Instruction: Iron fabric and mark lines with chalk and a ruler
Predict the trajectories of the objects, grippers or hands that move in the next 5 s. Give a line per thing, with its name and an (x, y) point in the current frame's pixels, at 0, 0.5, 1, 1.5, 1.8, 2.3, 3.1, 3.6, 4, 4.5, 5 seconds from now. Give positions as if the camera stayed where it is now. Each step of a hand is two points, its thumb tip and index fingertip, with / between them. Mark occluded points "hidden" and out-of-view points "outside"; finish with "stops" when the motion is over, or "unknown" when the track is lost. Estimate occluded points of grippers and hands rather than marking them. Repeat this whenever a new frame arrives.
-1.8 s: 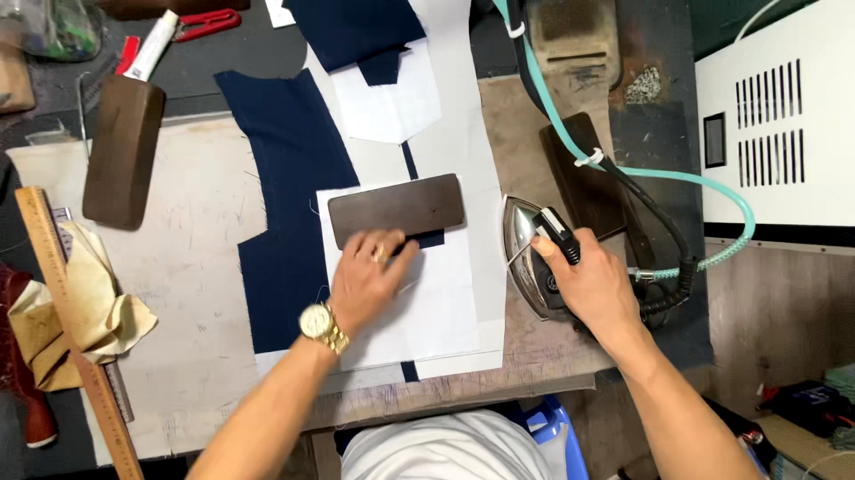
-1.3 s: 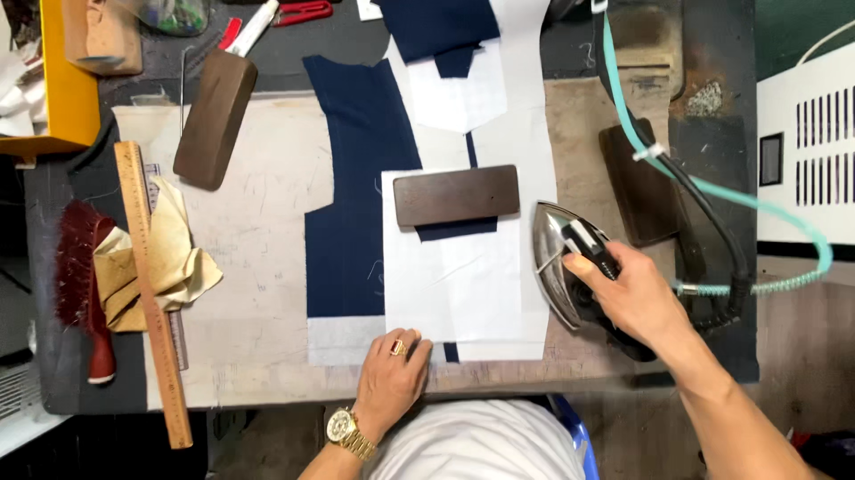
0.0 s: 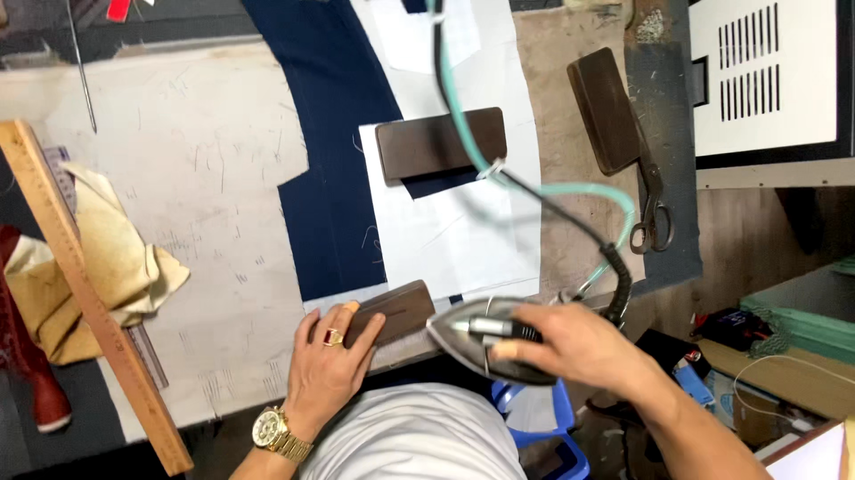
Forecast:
steam iron: (497, 339) (456, 218) (461, 247) (463, 275) (466, 281) (475, 289) (492, 306) (620, 355) (586, 225) (503, 125) (535, 76)
brown rectangular weight: (441, 143) (441, 143) (441, 143) (441, 143) (441, 143) (441, 143) (441, 143) (441, 143) (442, 155) (417, 183) (427, 177)
thick brown rectangular weight: (381, 320) (364, 331) (272, 313) (271, 310) (271, 311) (269, 310) (452, 241) (466, 311) stops
left hand: (368, 337)/(380, 314) (372, 347)/(368, 326) (292, 331)/(269, 326) (293, 329)/(265, 324) (295, 328)/(265, 324) (296, 325)/(252, 323) (455, 267)/(455, 220) (471, 267)/(470, 235) (422, 196)/(429, 160) (405, 215)/(404, 183) (414, 206)/(410, 178)
right hand: (492, 348)/(506, 323) (438, 250)/(475, 222) (454, 284)/(489, 248) (463, 325)/(490, 282) (464, 334)/(492, 295) (465, 344)/(495, 311) (482, 364)/(501, 342) (619, 385)/(625, 376) (586, 207)/(587, 211) (502, 94)/(515, 108) (539, 21)/(552, 46)

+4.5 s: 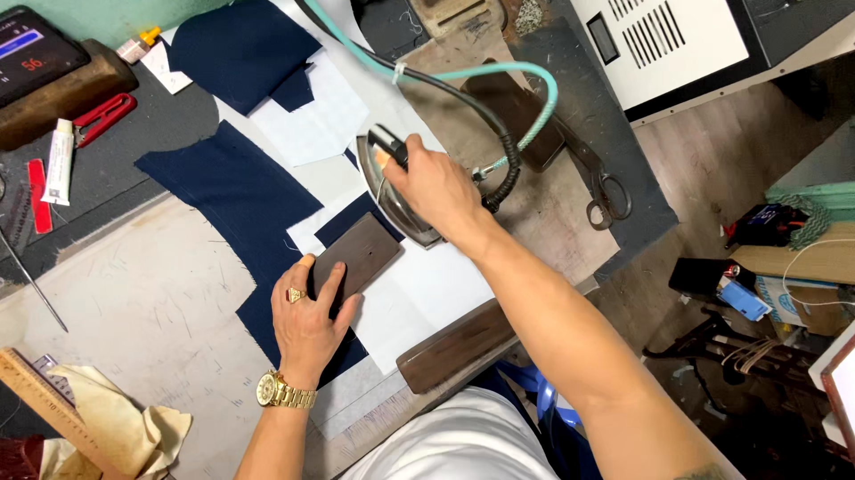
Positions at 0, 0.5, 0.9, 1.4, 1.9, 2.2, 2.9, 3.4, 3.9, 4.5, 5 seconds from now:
steam iron: (403, 187) (422, 122) (467, 143) (407, 198) (432, 185) (428, 182) (443, 174) (521, 181) (548, 198) (546, 207) (371, 272)
brown rectangular weight: (354, 260) (358, 255) (353, 256) (350, 258) (345, 258) (337, 255) (360, 229) (420, 162) (432, 174) stops
brown rectangular weight: (518, 113) (518, 113) (518, 113) (518, 113) (518, 113) (518, 113) (518, 113) (518, 113) (510, 87) (325, 256) (155, 248)
left hand: (355, 291)/(341, 266) (358, 283)/(343, 263) (355, 284)/(340, 265) (353, 287)/(337, 266) (351, 287)/(332, 266) (351, 282)/(326, 260) (389, 253)/(357, 234) (453, 178)/(422, 164) (504, 78)/(501, 68) (340, 298)/(286, 269) (185, 280)/(109, 265)
right hand: (388, 164)/(410, 165) (401, 77)/(427, 87) (452, 96)/(476, 123) (391, 179)/(413, 186) (424, 166)/(445, 168) (421, 162)/(445, 165) (427, 154)/(444, 153) (512, 162)/(516, 162) (538, 188)/(542, 187) (545, 192)/(556, 202) (370, 260)/(400, 249)

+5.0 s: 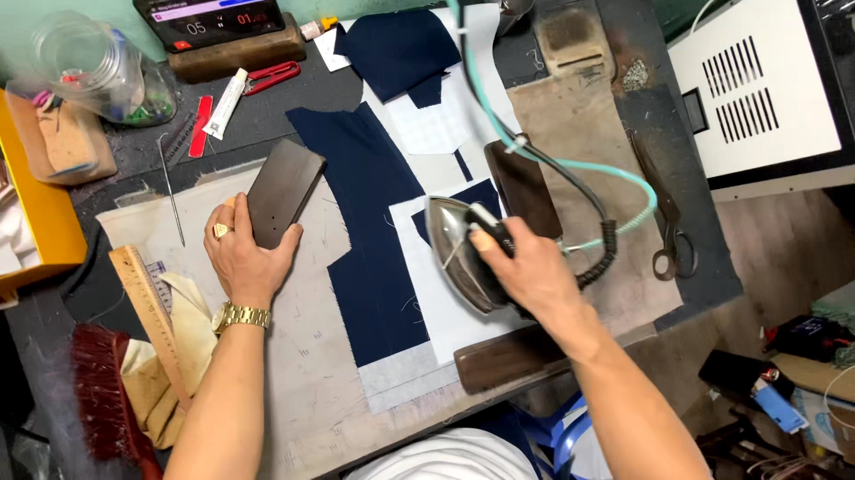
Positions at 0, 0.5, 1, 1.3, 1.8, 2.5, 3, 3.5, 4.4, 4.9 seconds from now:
steam iron: (474, 253) (451, 250) (417, 217) (408, 208) (430, 226) (432, 236) (394, 217) (351, 299) (380, 405) (559, 281)
brown rectangular weight: (282, 192) (283, 189) (283, 189) (282, 190) (282, 192) (280, 190) (283, 187) (281, 180) (284, 183) (424, 231)
left hand: (297, 227)/(245, 195) (302, 224)/(253, 190) (299, 221)/(252, 191) (298, 220)/(251, 192) (297, 222)/(250, 193) (295, 223)/(250, 193) (296, 217)/(253, 192) (264, 211)/(250, 191) (298, 220)/(262, 193) (445, 262)/(420, 235)
right hand: (480, 240)/(502, 240) (417, 256)/(433, 257) (375, 202)/(393, 194) (367, 188)/(384, 187) (389, 223)/(410, 226) (383, 230)/(404, 240) (361, 206)/(376, 219) (317, 315)/(335, 315) (331, 456)/(370, 432) (570, 264)/(569, 276)

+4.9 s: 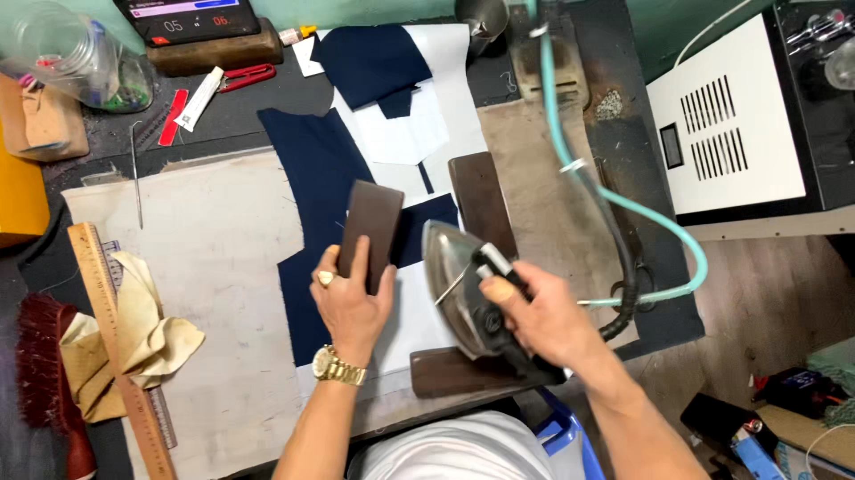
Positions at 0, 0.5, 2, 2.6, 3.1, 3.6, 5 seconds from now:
steam iron: (474, 293) (571, 92) (580, 98) (580, 98) (580, 98) (580, 98) (573, 93)
brown rectangular weight: (481, 203) (481, 203) (574, 275) (576, 279) (576, 279) (582, 268) (417, 307)
thick brown rectangular weight: (461, 373) (461, 373) (295, 170) (196, 182) (189, 197) stops
brown rectangular weight: (370, 235) (372, 254) (319, 191) (232, 196) (220, 214) stops
left hand: (384, 266)/(360, 238) (391, 279)/(369, 258) (294, 216)/(284, 164) (231, 231)/(198, 174) (339, 355)/(323, 329) (326, 333)/(312, 315) (413, 316)/(412, 283)
right hand: (487, 278)/(491, 290) (573, 43)/(576, 64) (558, 298)/(567, 277) (452, 298)/(455, 276) (483, 370)/(482, 358) (549, 285)/(564, 263) (581, 69)/(591, 45)

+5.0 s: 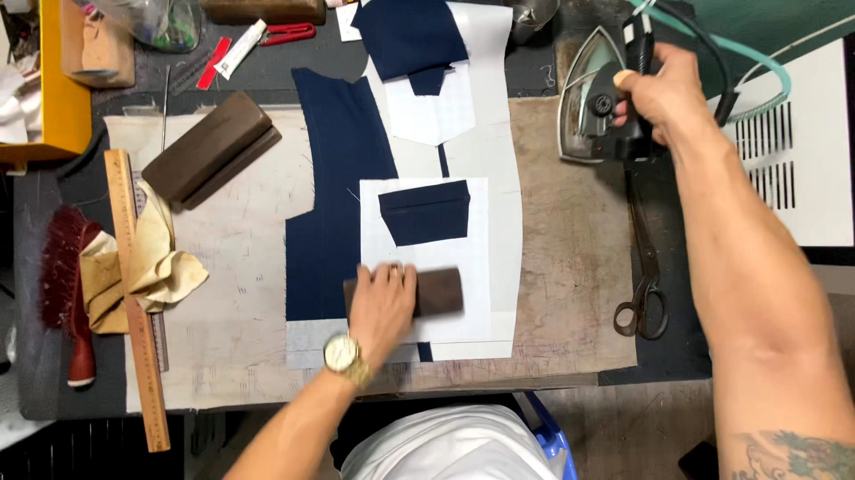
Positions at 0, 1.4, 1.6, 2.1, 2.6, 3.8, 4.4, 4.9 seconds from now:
steam iron: (608, 104) (421, 313) (423, 314) (424, 316) (465, 426) (607, 66) (599, 63) (599, 63)
brown rectangular weight: (407, 293) (298, 258) (297, 258) (341, 238) (419, 297) (415, 329) stops
long wooden ruler: (136, 300) (136, 300) (136, 300) (136, 300) (136, 300) (136, 300) (75, 297) (56, 280)
left hand: (402, 302)/(408, 269) (307, 292)/(273, 240) (305, 292)/(271, 239) (321, 276)/(321, 215) (413, 309)/(447, 307) (249, 429)/(248, 416) (167, 340)/(147, 348) unknown
right hand: (620, 79)/(637, 55) (412, 305)/(435, 304) (411, 305)/(435, 304) (411, 317)/(430, 316) (443, 455)/(465, 441) (602, 87)/(621, 51) (331, 82)/(350, 75) (128, 70)/(134, 73)

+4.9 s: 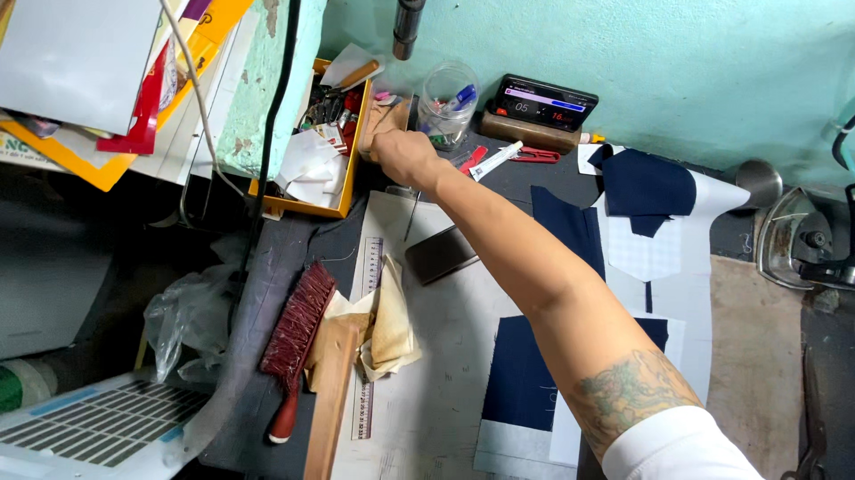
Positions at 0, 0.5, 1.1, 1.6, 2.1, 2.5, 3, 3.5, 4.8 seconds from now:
long wooden ruler: (377, 374) (379, 355) (650, 348) (661, 335) (663, 333) (655, 336) (555, 332) (549, 333) (656, 347)
blue tailor's chalk: hidden (541, 257) (773, 428) (711, 357) (690, 343) (707, 370) (633, 355) (611, 344) (693, 423)
right hand: (384, 153)/(387, 156) (562, 251)/(543, 242) (765, 426)/(762, 429) (710, 359)/(703, 360) (691, 353)/(684, 353) (704, 377)/(700, 383) (635, 358)/(622, 362) (610, 348)/(602, 354) (688, 425)/(691, 438)

